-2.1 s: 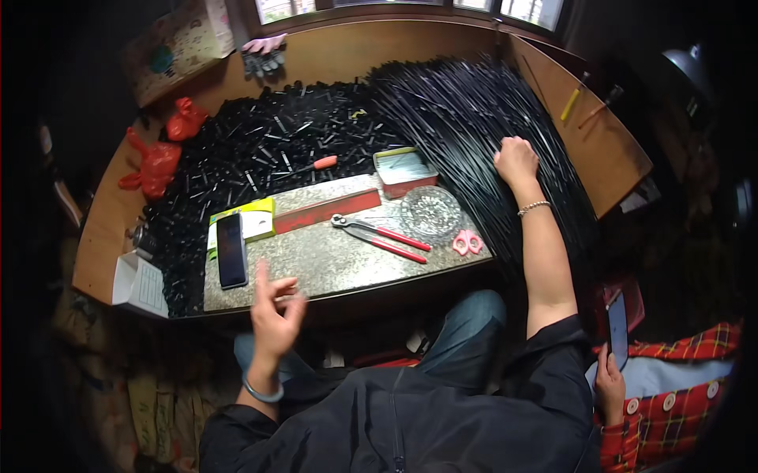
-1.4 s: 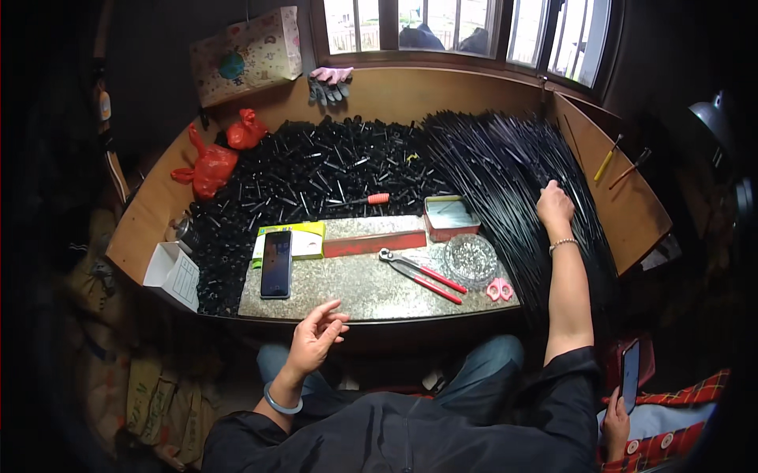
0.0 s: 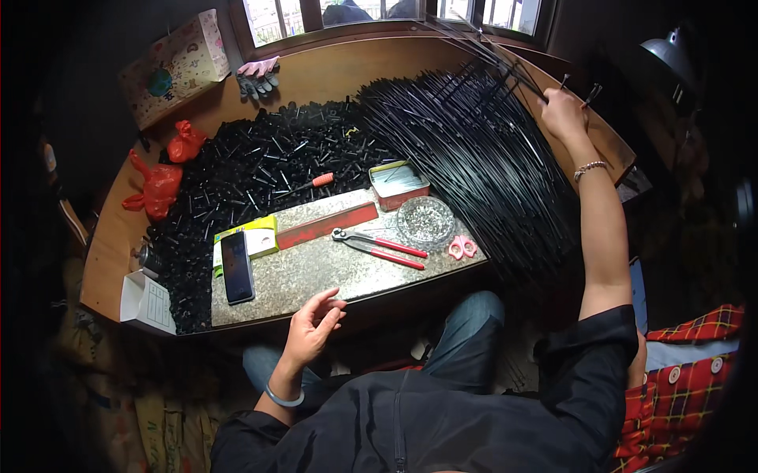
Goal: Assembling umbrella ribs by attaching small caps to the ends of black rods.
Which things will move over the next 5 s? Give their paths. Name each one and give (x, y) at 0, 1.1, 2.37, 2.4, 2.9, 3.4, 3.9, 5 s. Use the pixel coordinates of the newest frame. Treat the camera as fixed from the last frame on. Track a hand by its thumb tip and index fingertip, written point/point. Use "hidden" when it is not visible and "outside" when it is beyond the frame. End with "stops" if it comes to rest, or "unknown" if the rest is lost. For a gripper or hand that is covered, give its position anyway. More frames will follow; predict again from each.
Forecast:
bundle of black umbrella ribs: (539, 95) (314, 209) (257, 253) (255, 253) (319, 232) (308, 243) (309, 245) (342, 294)
left hand: (336, 311)/(336, 291) (334, 217)/(324, 156) (295, 240)/(296, 232) (285, 243)/(288, 233) (338, 229)/(332, 180) (315, 237)/(328, 223) (327, 239)/(329, 213) (351, 315)/(370, 298)
right hand: (540, 100)/(547, 100) (341, 242)/(326, 202) (466, 115)/(452, 122) (480, 112)/(462, 121) (337, 237)/(333, 243) (403, 321)/(377, 322) (400, 310)/(381, 323) (404, 266)/(407, 264)

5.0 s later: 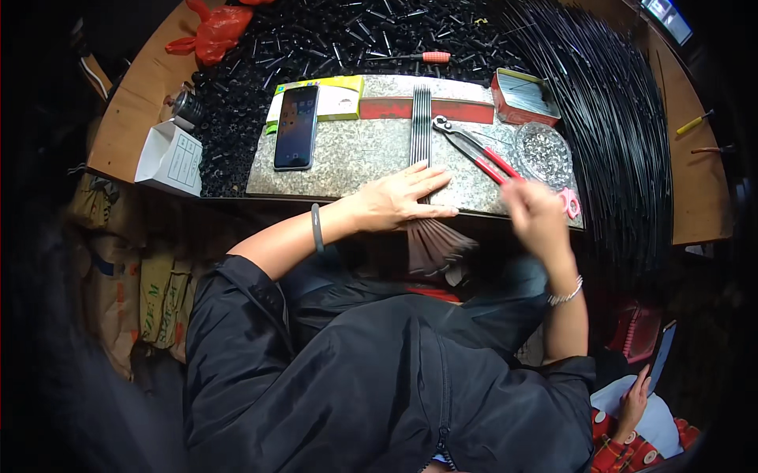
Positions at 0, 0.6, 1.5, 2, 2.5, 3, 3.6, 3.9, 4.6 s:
thin metal wire: hidden (515, 99) (435, 99) (433, 98) (431, 96) (428, 94) (515, 98) hidden hidden
thin metal wire: hidden hidden hidden hidden hidden hidden hidden (520, 80) (441, 97)
left hand: (420, 222)/(454, 213) (428, 222)/(466, 220) (429, 222)/(468, 214) (427, 222)/(468, 216) (425, 223)/(469, 218) (430, 221)/(468, 215) stops
right hand: (507, 194)/(510, 193) (519, 104)/(523, 102) (447, 95)/(447, 93) (443, 97)/(445, 94) (440, 94)/(443, 92) (445, 94)/(436, 90) (519, 105)/(520, 101) (527, 80)/(529, 76) (450, 92)/(452, 94)

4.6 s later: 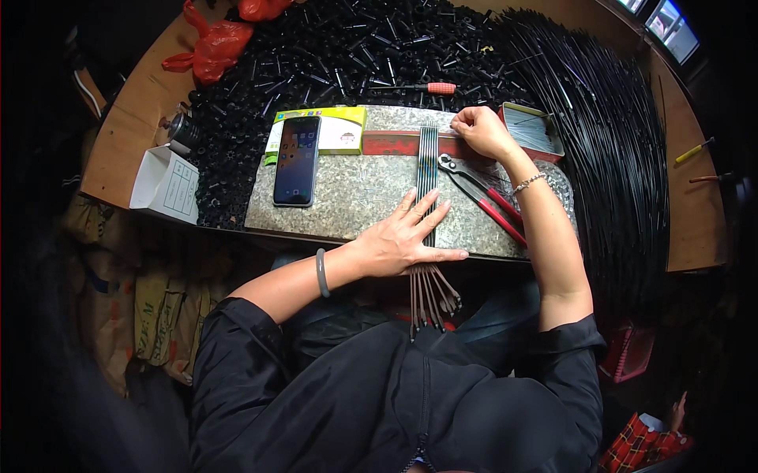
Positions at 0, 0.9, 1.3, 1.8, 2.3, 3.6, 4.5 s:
bundle of black umbrella ribs: (424, 233) (425, 232) (424, 230) (426, 231) (427, 229) (429, 224) (434, 266)
thin metal wire: (444, 129) (445, 128) (442, 132) (439, 132) (433, 128) (424, 126) (433, 155)
thin metal wire: hidden hidden hidden hidden hidden (523, 130) (495, 302)
left hand: (431, 259)/(468, 253) (430, 258)/(469, 252) (432, 255)/(467, 254) (431, 263)/(470, 254) (430, 265)/(469, 252) (432, 264)/(470, 255) (458, 287)/(479, 269)
right hand: (453, 124)/(455, 126) (452, 122)/(459, 129) (451, 126)/(457, 133) (449, 126)/(451, 129) (445, 124)/(446, 128) (527, 133)/(530, 130) (516, 308)/(520, 302)

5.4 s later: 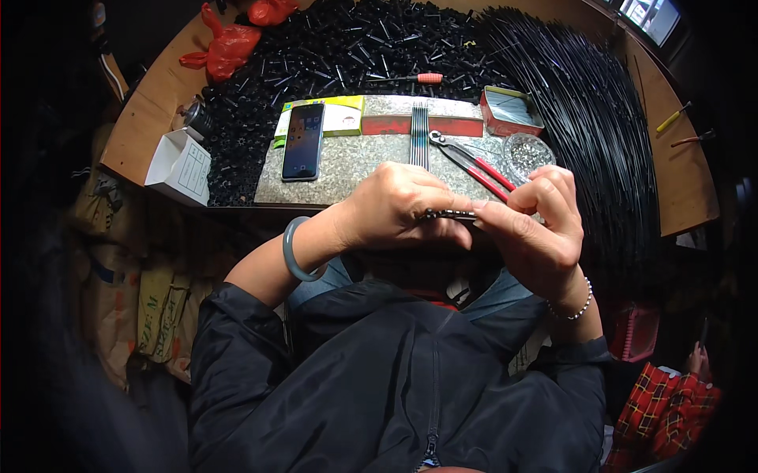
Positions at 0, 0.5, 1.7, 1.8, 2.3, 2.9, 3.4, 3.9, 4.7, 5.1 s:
bundle of black umbrella ribs: (429, 209) (424, 210) (425, 209) (425, 209) (430, 211) (425, 210) (428, 212) (421, 216) (586, 273) (458, 231)
thin metal wire: (469, 216) (469, 218) (466, 215) (465, 214) (458, 219) (451, 217) (447, 219) (423, 224) hidden hidden
left hand: (460, 236)/(472, 206) (453, 239)/(464, 206) (442, 230)/(458, 206) (446, 230)/(459, 206) (449, 236)/(463, 212) (443, 244)/(456, 206) (444, 235)/(457, 212) (446, 239)/(451, 217) (446, 250)/(454, 191) (427, 219)/(438, 191)
right hand: (491, 221)/(488, 206) (491, 221)/(490, 207) (487, 220)/(485, 204) (487, 221)/(485, 205) (483, 224)/(475, 210) (480, 227)/(472, 212) (478, 226)/(468, 208) (453, 239)/(441, 214) (580, 257)/(554, 258) (462, 283)/(478, 244)

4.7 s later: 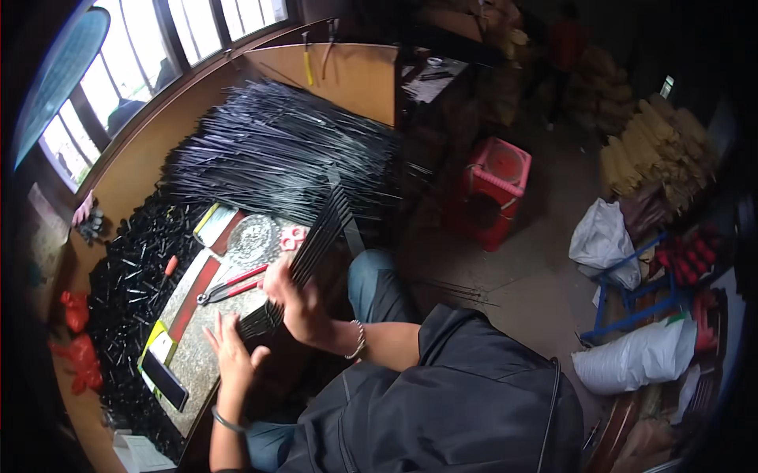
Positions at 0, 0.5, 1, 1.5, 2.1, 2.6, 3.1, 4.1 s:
bundle of black umbrella ribs: (306, 263) (223, 349) (258, 366) (317, 387) (299, 371) (302, 373) (309, 392) (312, 403)
thin metal wire: hidden hidden hidden (268, 330) (263, 311) (264, 314) (255, 334) (256, 347)
thin metal wire: hidden hidden hidden (276, 328) (269, 310) (271, 313) (264, 331) (263, 347)
black plastic runner tube: hidden hidden hidden hidden hidden (184, 243) (194, 355) (240, 380)
black plastic top cap: hidden hidden hidden hidden hidden (173, 272) (188, 364) (239, 391)
left hand: (271, 349)/(233, 316) (210, 361)/(203, 340) (157, 350)/(167, 308) (212, 339)/(220, 312) (144, 299)/(144, 297) (184, 243)/(179, 243) (198, 349)/(207, 346) (246, 374)/(251, 371)
right hand: (282, 267)/(276, 289) (256, 368)/(227, 346) (276, 378)/(278, 381) (270, 340)/(276, 359) (262, 321)/(269, 343) (264, 325)/(270, 347) (264, 350)/(266, 360) (267, 369)/(265, 375)

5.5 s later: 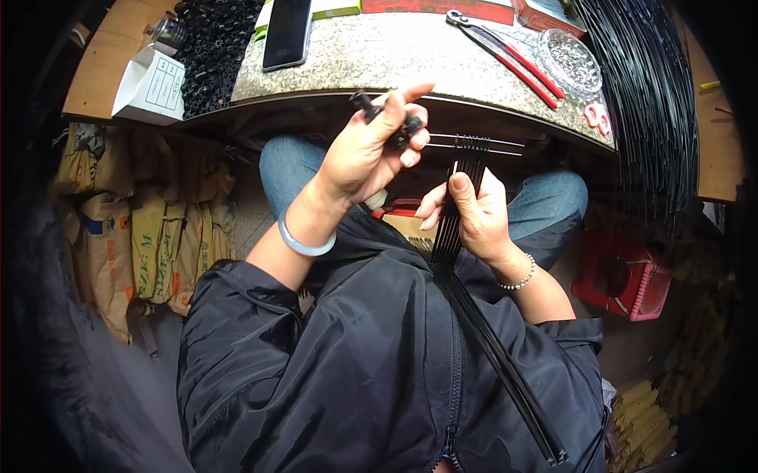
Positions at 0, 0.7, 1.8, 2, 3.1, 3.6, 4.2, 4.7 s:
thin metal wire: (471, 138) (482, 138) (487, 138) (482, 136) (469, 131) (474, 132) (468, 132) (467, 132)
black plastic runner tube: (409, 128) (451, 139) (465, 124) (460, 130) (461, 126) (469, 123) (458, 139) (458, 141)
black plastic top cap: (370, 110) (405, 105) (398, 123) (401, 122) (403, 117) (401, 137) (465, 85) (459, 87)
left hand: (393, 96)/(432, 92) (451, 110)/(458, 124) (457, 144)/(460, 121) (454, 145)/(464, 127) (445, 137)/(450, 132) (438, 133)/(421, 98) (469, 86)/(483, 93) (462, 104)/(474, 110)
right hand: (461, 173)/(445, 178) (463, 172)/(437, 168) (476, 171)/(446, 157) (475, 167)/(438, 165) (480, 150)/(437, 200) (485, 151)/(445, 201) (481, 152)/(441, 203) (479, 150)/(437, 199)

